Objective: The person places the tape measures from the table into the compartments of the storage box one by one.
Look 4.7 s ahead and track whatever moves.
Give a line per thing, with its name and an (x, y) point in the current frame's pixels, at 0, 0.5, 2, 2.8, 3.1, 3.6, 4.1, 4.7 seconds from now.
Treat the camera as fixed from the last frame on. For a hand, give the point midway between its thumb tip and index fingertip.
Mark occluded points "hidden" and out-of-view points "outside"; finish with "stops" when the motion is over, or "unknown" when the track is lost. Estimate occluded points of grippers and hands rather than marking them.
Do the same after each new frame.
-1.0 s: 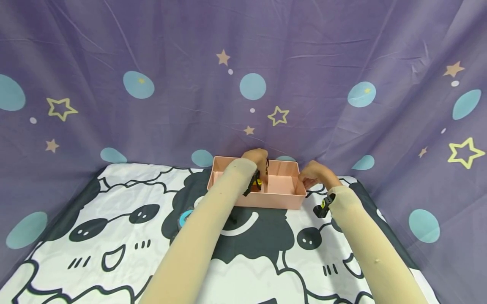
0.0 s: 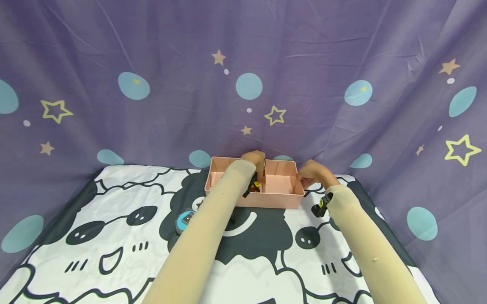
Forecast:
left hand: (256, 173) (256, 173) (253, 173) (245, 167) (239, 169) (203, 180) (192, 195) (188, 211)

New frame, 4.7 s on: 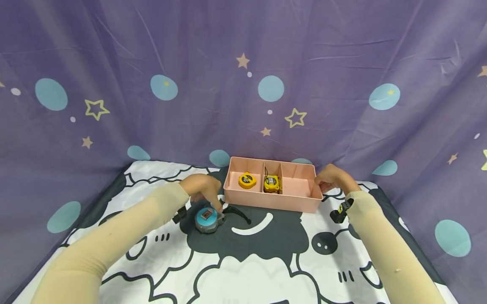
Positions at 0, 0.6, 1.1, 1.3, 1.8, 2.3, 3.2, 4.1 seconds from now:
blue and grey tape measure: (207, 220) (206, 221) (205, 220) (204, 219) (203, 218) (203, 217) (203, 214) (206, 202)
left hand: (208, 207) (209, 217) (208, 218) (210, 216) (209, 215) (208, 214) (207, 212) (212, 200)

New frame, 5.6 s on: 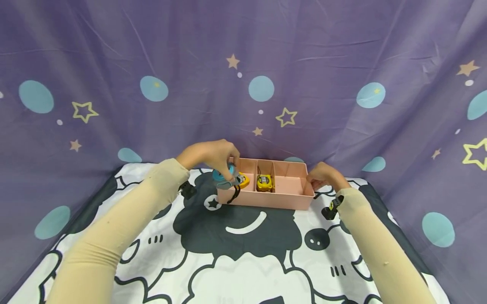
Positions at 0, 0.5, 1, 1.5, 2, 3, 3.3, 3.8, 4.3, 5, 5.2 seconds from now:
blue and grey tape measure: (224, 177) (234, 172) (249, 166) (266, 160) (279, 158) (289, 163) (289, 164) (288, 167) (287, 169) (286, 173) (286, 173)
left hand: (229, 176) (239, 170) (254, 164) (271, 158) (283, 156) (294, 160) (293, 162) (292, 167) (291, 167) (290, 172) (288, 174)

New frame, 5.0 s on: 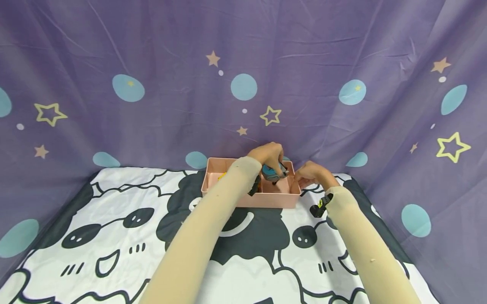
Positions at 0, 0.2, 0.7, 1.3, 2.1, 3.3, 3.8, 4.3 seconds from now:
blue and grey tape measure: (272, 171) (272, 172) (273, 174) (273, 178) (273, 181) stops
left hand: (276, 171) (274, 172) (273, 173) (274, 176) (274, 178) stops

